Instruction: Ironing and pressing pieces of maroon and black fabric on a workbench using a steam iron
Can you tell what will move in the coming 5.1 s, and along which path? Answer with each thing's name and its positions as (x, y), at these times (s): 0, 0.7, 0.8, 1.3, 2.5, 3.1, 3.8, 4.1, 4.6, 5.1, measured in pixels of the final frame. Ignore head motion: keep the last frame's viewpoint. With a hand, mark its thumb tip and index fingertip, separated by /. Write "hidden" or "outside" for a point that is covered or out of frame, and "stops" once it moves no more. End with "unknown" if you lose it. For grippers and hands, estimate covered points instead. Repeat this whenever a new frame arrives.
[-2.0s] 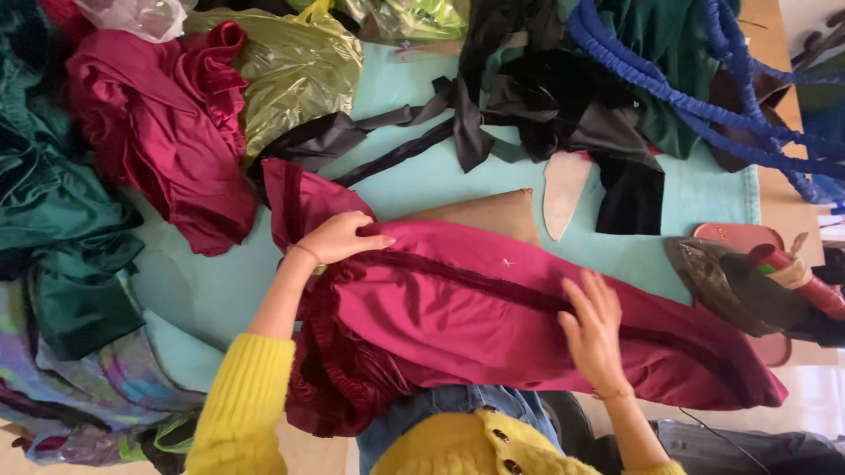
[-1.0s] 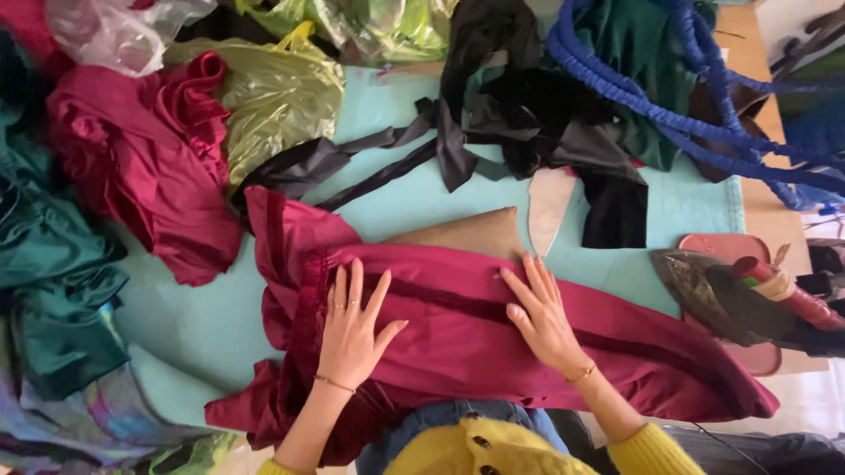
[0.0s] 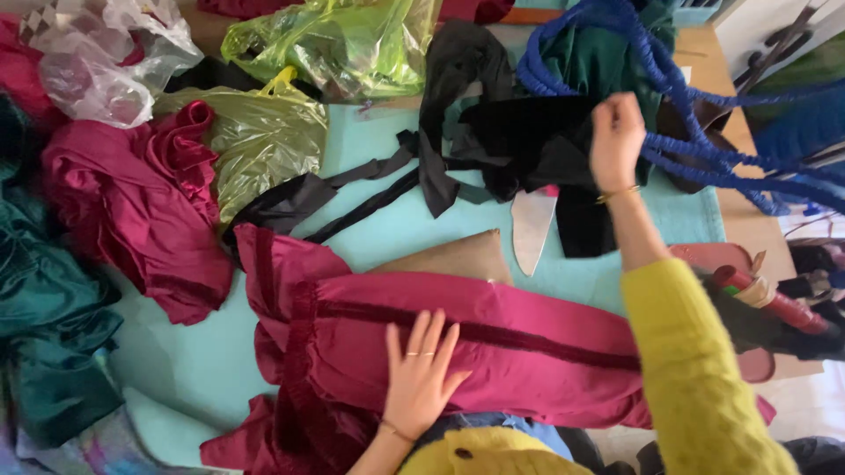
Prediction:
black pressing cloth: (554, 152) (560, 335) (562, 378) (530, 429) (452, 389) (458, 345) (429, 357) stops
steam iron with red handle: (753, 310) (753, 310) (753, 310) (753, 310) (753, 310) (753, 310) (722, 304) (640, 342) (413, 342) (475, 363)
left hand: (467, 371)/(452, 328) outside/(546, 398) outside/(576, 439) outside (319, 358)/(319, 355) (437, 365)/(425, 320) (433, 369)/(416, 334) (354, 346)/(330, 324) (328, 339)/(315, 342) (323, 335)/(313, 339)

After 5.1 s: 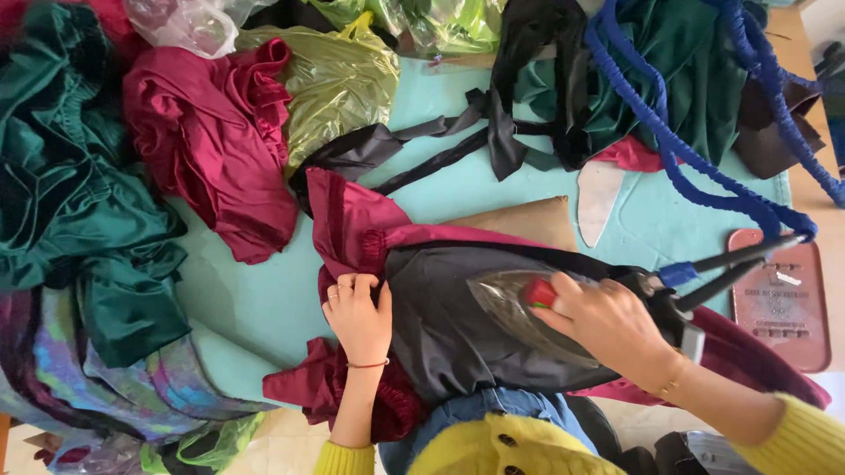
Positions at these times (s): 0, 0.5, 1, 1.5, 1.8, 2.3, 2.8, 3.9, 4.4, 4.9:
maroon trousers with dark side seam: (354, 237) (354, 237) (354, 237) (354, 237) (354, 237) (354, 237) (354, 237) (354, 237) (354, 237) (501, 317)
black pressing cloth: (462, 330) (462, 330) (462, 330) (462, 330) (462, 330) (462, 330) (462, 330) (632, 328) (605, 115) (582, 124)
steam iron with red handle: (561, 314) (524, 292) (587, 322) (605, 336) (512, 292) (552, 307) (693, 339) (796, 273) stops
left hand: (384, 286)/(375, 289) (382, 284)/(374, 287) (383, 285)/(374, 287) (380, 282)/(374, 286) (372, 279)/(365, 280) (370, 278)/(364, 280) (385, 275)/(377, 272) (583, 354)/(589, 347) (501, 320)/(500, 281) (464, 301)/(443, 262)
right hand: (536, 311)/(565, 299) (475, 291)/(498, 267) (566, 325)/(591, 313) (583, 347)/(601, 313) (460, 292)/(475, 259) (515, 306)/(536, 287) (706, 315)/(713, 299) (662, 326)/(628, 331) (611, 179)/(641, 114) (614, 285)/(617, 293)

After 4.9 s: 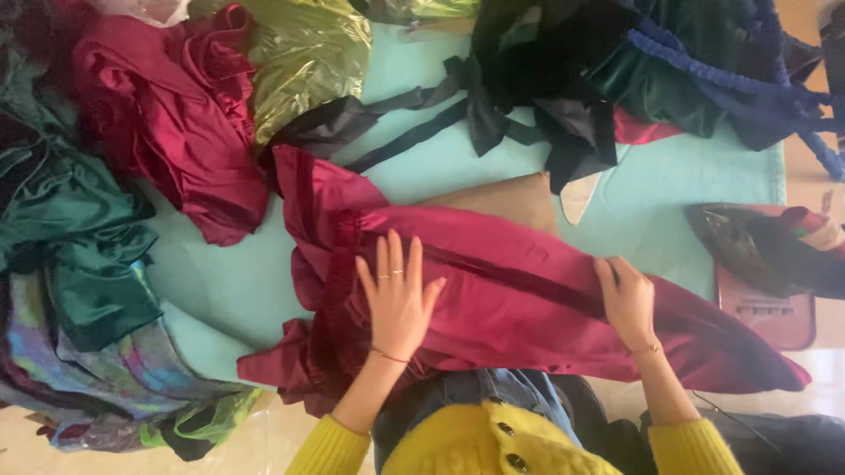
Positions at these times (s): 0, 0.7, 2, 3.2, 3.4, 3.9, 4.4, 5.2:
maroon trousers with dark side seam: (482, 297) (491, 291) (494, 293) (318, 201) stops
black pressing cloth: (561, 92) (561, 92) (561, 92) (561, 92) (561, 92) (548, 132) (613, 235) (449, 289)
left hand: (443, 281)/(420, 242) (415, 252)/(402, 234) (403, 237)/(381, 202) (429, 277)/(416, 240) (427, 278)/(417, 252) (528, 220)/(540, 160) (402, 167)/(413, 141) (385, 225)/(378, 209)
right hand: (599, 263)/(601, 271) (620, 254)/(629, 256) (594, 267)/(599, 244) (580, 168)/(592, 140) (598, 142)/(618, 131) (589, 191)/(567, 200) (740, 265)/(775, 231) (618, 228)/(624, 218)

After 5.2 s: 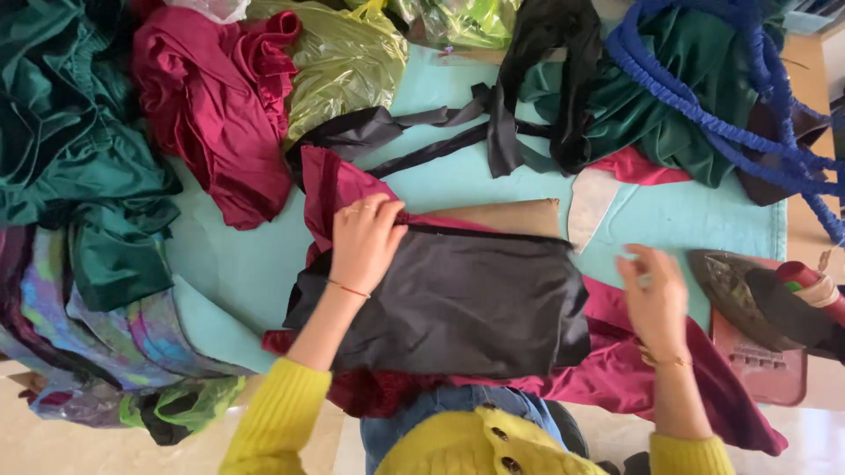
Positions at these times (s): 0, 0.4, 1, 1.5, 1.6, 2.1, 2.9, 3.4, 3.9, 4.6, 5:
black pressing cloth: (456, 301) (425, 313) stops
steam iron with red handle: (772, 301) (765, 295) (604, 319) (473, 277) (475, 280) (476, 281) (498, 289) (507, 292) (505, 285) (743, 320) (795, 299)
left hand: (404, 231)/(400, 214) (446, 290)/(429, 256) (408, 281)/(402, 262) (391, 292)/(375, 261) (392, 291)/(375, 261) (392, 290)/(375, 260) (391, 290)/(377, 260) (390, 288)/(376, 261) (390, 286)/(371, 258) (501, 330)/(496, 287) (497, 327)/(487, 330)
right hand: (626, 262)/(633, 253) (767, 286)/(789, 263) (662, 291)/(618, 284) (446, 266)/(468, 254) (448, 268)/(473, 256) (444, 269)/(471, 254) (464, 278)/(491, 266) (466, 286)/(494, 267) (466, 283)/(494, 270) (725, 282)/(743, 280) (800, 270)/(817, 277)

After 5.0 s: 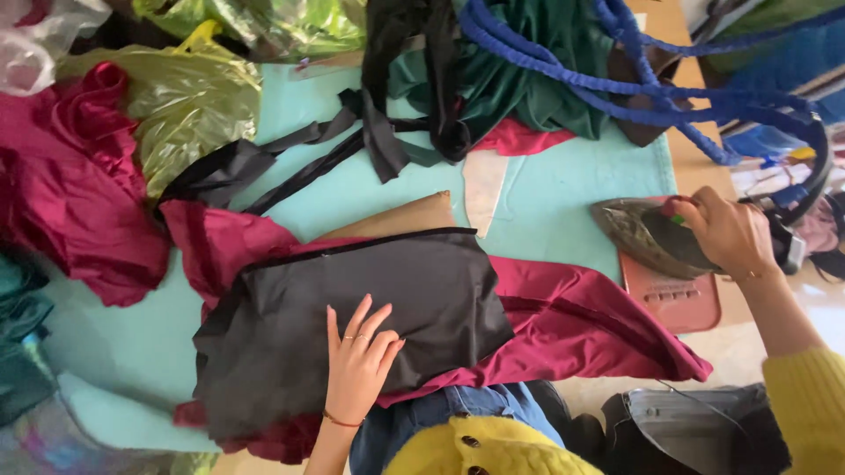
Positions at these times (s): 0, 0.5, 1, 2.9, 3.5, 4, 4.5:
maroon trousers with dark side seam: (548, 317) (548, 317) (548, 317) (194, 299) (233, 296) (212, 297) (105, 380)
black pressing cloth: (350, 317) (338, 321) (432, 150) (441, 122) stops
steam iron with red handle: (676, 235) (648, 244) stops
left hand: (402, 339)/(393, 344) (403, 337)/(396, 342) (365, 314)/(361, 296) unknown
right hand: (677, 205)/(696, 207) (497, 305)/(483, 247) (540, 112)/(583, 61) (477, 338)/(471, 325) (489, 208)/(492, 198) (525, 194)/(525, 196) (600, 349)/(613, 334)

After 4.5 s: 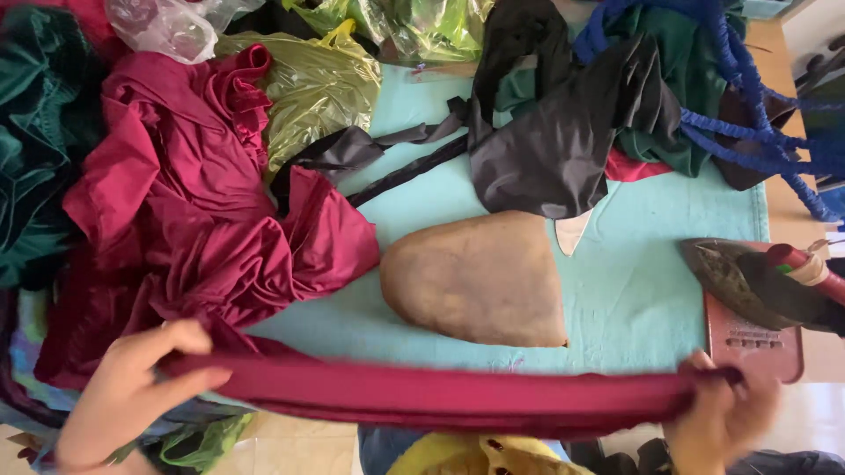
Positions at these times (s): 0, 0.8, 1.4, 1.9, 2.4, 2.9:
maroon trousers with dark side seam: (271, 323) (343, 300) (338, 297) (323, 305) (312, 321) (288, 340)
left hand: (229, 369)/(211, 357) (345, 233)/(323, 236) (304, 257)/(295, 249) (282, 249)/(281, 259) (308, 310)/(294, 296) (234, 340)/(209, 331)
right hand: (708, 377)/(726, 365) (616, 232)/(619, 232) (624, 245)/(620, 251) (675, 247)/(679, 255) (823, 293)/(813, 279) unknown

